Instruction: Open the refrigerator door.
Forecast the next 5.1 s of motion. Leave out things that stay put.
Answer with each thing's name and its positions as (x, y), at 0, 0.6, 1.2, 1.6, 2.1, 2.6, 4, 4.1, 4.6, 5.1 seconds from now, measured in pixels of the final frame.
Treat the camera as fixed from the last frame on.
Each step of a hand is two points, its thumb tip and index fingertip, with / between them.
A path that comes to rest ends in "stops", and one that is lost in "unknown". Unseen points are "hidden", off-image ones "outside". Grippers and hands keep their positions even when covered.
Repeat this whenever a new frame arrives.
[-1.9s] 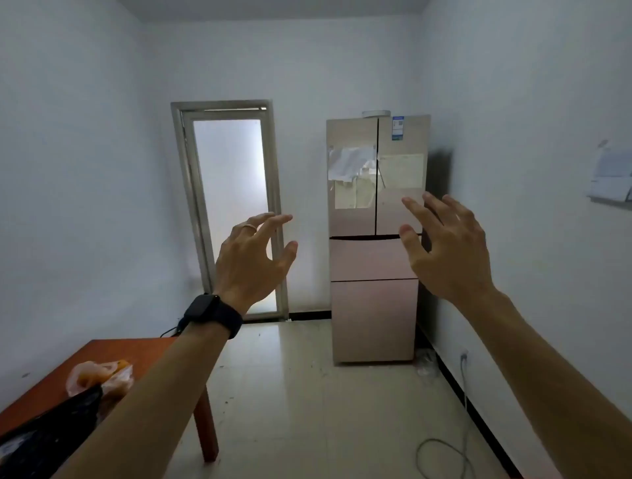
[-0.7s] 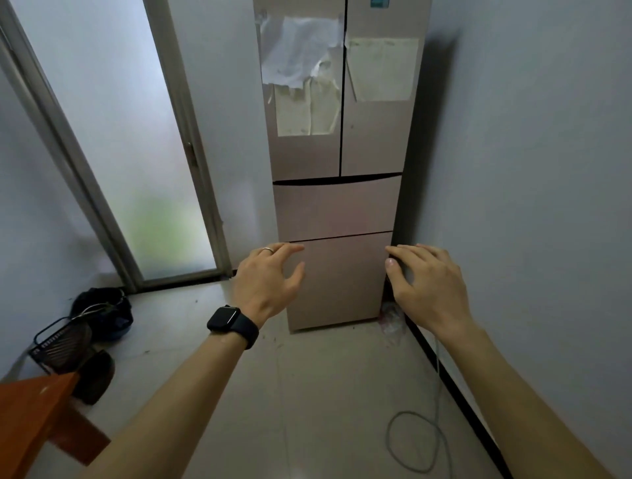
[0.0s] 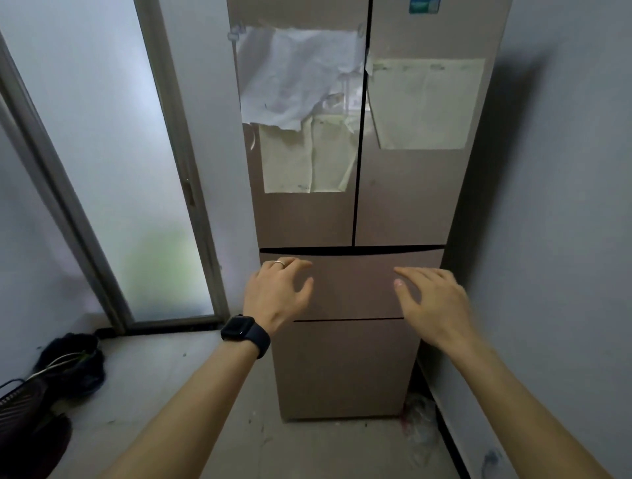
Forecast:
left upper refrigerator door: (301, 128) (301, 128) (315, 155) (311, 176) (308, 168) (305, 174) (307, 116) stops
right upper refrigerator door: (423, 126) (423, 126) (407, 153) (405, 171) (414, 166) (414, 168) (454, 120) (467, 122) (519, 117) (530, 101)
left hand: (311, 277)/(310, 262) (325, 243)/(317, 245) (326, 221)/(329, 242) (326, 222)/(330, 241) (326, 225)/(331, 246) (321, 234)/(330, 254) (421, 173)/(399, 151) (432, 177)/(407, 154) (498, 184)/(494, 144) (523, 170)/(551, 147)
right hand: (400, 282)/(396, 268) (377, 239)/(380, 239) (389, 218)/(376, 240) (387, 219)/(372, 240) (391, 224)/(378, 247) (394, 228)/(379, 246) (444, 204)/(477, 169) (457, 207)/(489, 173) (508, 211)/(543, 180) (560, 208)/(588, 174)

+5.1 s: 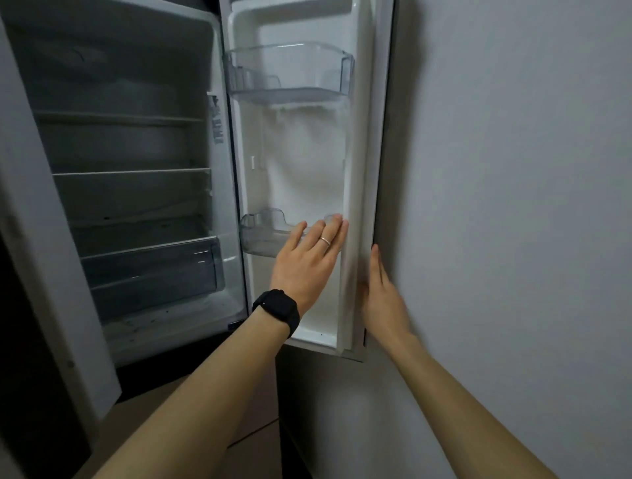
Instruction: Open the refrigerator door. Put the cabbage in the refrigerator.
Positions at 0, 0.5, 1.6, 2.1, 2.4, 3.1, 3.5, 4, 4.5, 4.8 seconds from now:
left upper refrigerator door: (41, 296) (41, 296) outside outside outside outside outside hidden hidden hidden
right upper refrigerator door: (304, 168) (309, 175) (254, 278) hidden hidden hidden hidden hidden hidden hidden
left hand: (315, 253)/(337, 221) (316, 277)/(334, 233) outside outside outside outside unknown
right hand: (366, 283)/(379, 244) (360, 306)/(364, 272) (46, 336)/(88, 292) outside outside outside outside unknown

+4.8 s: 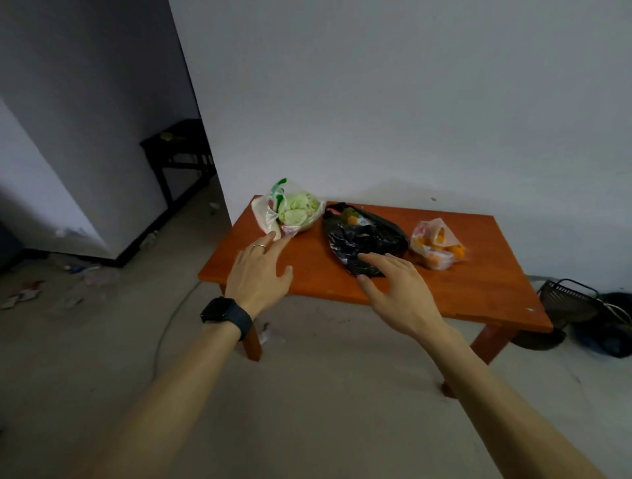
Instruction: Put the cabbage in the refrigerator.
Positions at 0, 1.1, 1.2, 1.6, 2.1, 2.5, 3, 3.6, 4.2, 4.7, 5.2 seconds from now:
green cabbage: (298, 209) (298, 209) (298, 209) (298, 209) (298, 209) (298, 209) (294, 216) (306, 229) (309, 234) (312, 195) (395, 152)
clear plastic bag with green label: (280, 205) (279, 201) (278, 204) (277, 207) (275, 202) (268, 186) (271, 181) (279, 177) (275, 172) stops
left hand: (292, 264)/(287, 230) (284, 190)/(292, 185) (286, 192)/(299, 187) (291, 191)/(301, 189) (294, 185)/(294, 196) (299, 170)/(302, 173) (287, 194)/(282, 194) (300, 198)/(298, 201) (305, 201)/(306, 210) (306, 158)/(310, 170) (373, 91)/(387, 101)
right hand: (360, 274)/(362, 250) (301, 194)/(307, 191) (301, 194)/(307, 193) (315, 191)/(320, 197) (321, 207)/(311, 216) (307, 183)/(315, 189) (300, 196)/(308, 200) (323, 215)/(326, 225) (321, 218)/(329, 228) (324, 177)/(335, 187) (403, 137)/(409, 144)

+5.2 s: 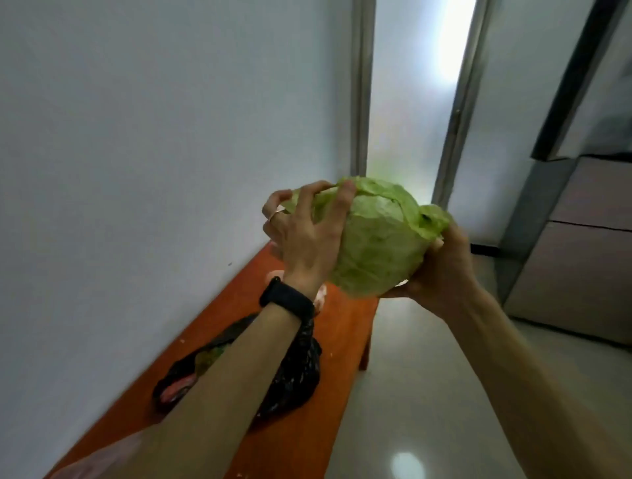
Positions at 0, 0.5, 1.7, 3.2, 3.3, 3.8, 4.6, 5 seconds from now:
green cabbage: (370, 237) outside outside outside outside outside outside hidden
left hand: (349, 187)/(336, 190) outside outside outside outside outside outside (591, 197)/(574, 192)
right hand: (418, 213)/(382, 219) outside outside outside outside outside outside (621, 179)/(607, 175)

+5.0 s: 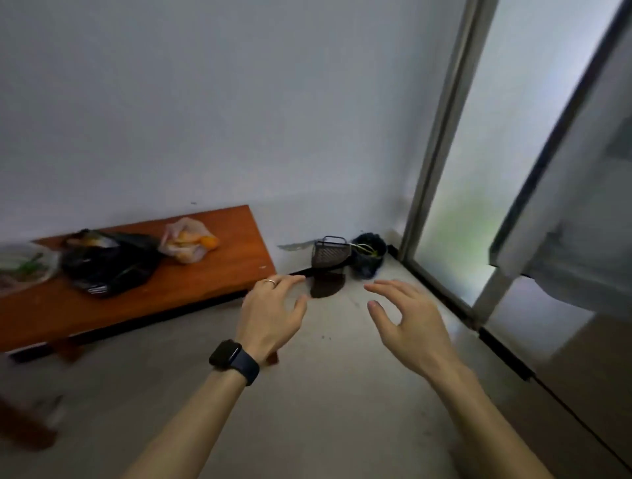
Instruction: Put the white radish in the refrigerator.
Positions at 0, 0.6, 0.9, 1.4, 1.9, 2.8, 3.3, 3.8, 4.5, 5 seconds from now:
white radish: hidden outside outside outside outside outside outside outside (58, 174) (152, 192)
clear plastic bag with green label: (25, 267) (25, 267) (25, 267) (25, 267) (11, 264) (13, 270) outside outside outside hidden
left hand: (302, 294)/(301, 276) outside outside outside outside outside outside outside (7, 158)/(29, 158) (98, 173)/(149, 176)
right hand: (370, 303)/(364, 286) (47, 292)/(48, 276) outside outside outside outside outside outside (5, 174)/(46, 187) (104, 236)/(141, 245)

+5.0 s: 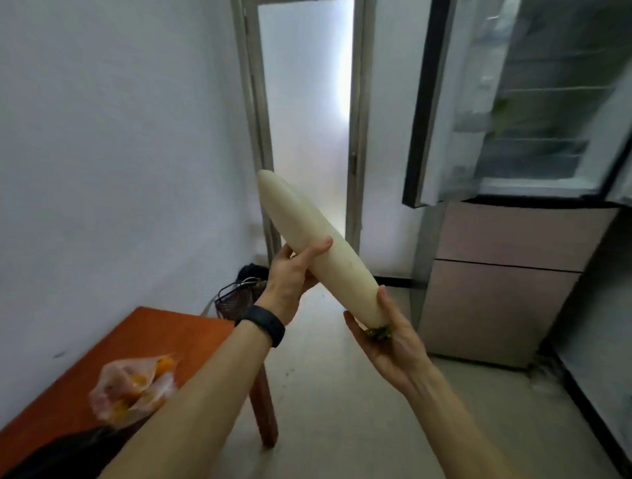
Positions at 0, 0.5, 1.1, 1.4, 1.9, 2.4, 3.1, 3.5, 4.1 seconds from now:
white radish: (322, 253) (507, 219) (580, 129) (605, 99) (603, 95) (566, 113) (558, 111) (565, 112) (570, 114)
left hand: (333, 243)/(318, 237) (477, 197)/(450, 203) (565, 123)/(544, 127) (589, 90)/(557, 98) (579, 89)/(548, 98) (547, 112)/(532, 120) (538, 132)/(534, 130) (536, 132)/(533, 132) (545, 137)/(542, 138)
right hand: (376, 290)/(361, 296) (540, 249)/(552, 234) (590, 166)/(610, 133) (607, 133)/(627, 104) (608, 120)/(620, 96) (569, 130)/(577, 113) (548, 126)/(557, 128) (561, 123)/(566, 122) (563, 134)/(574, 126)

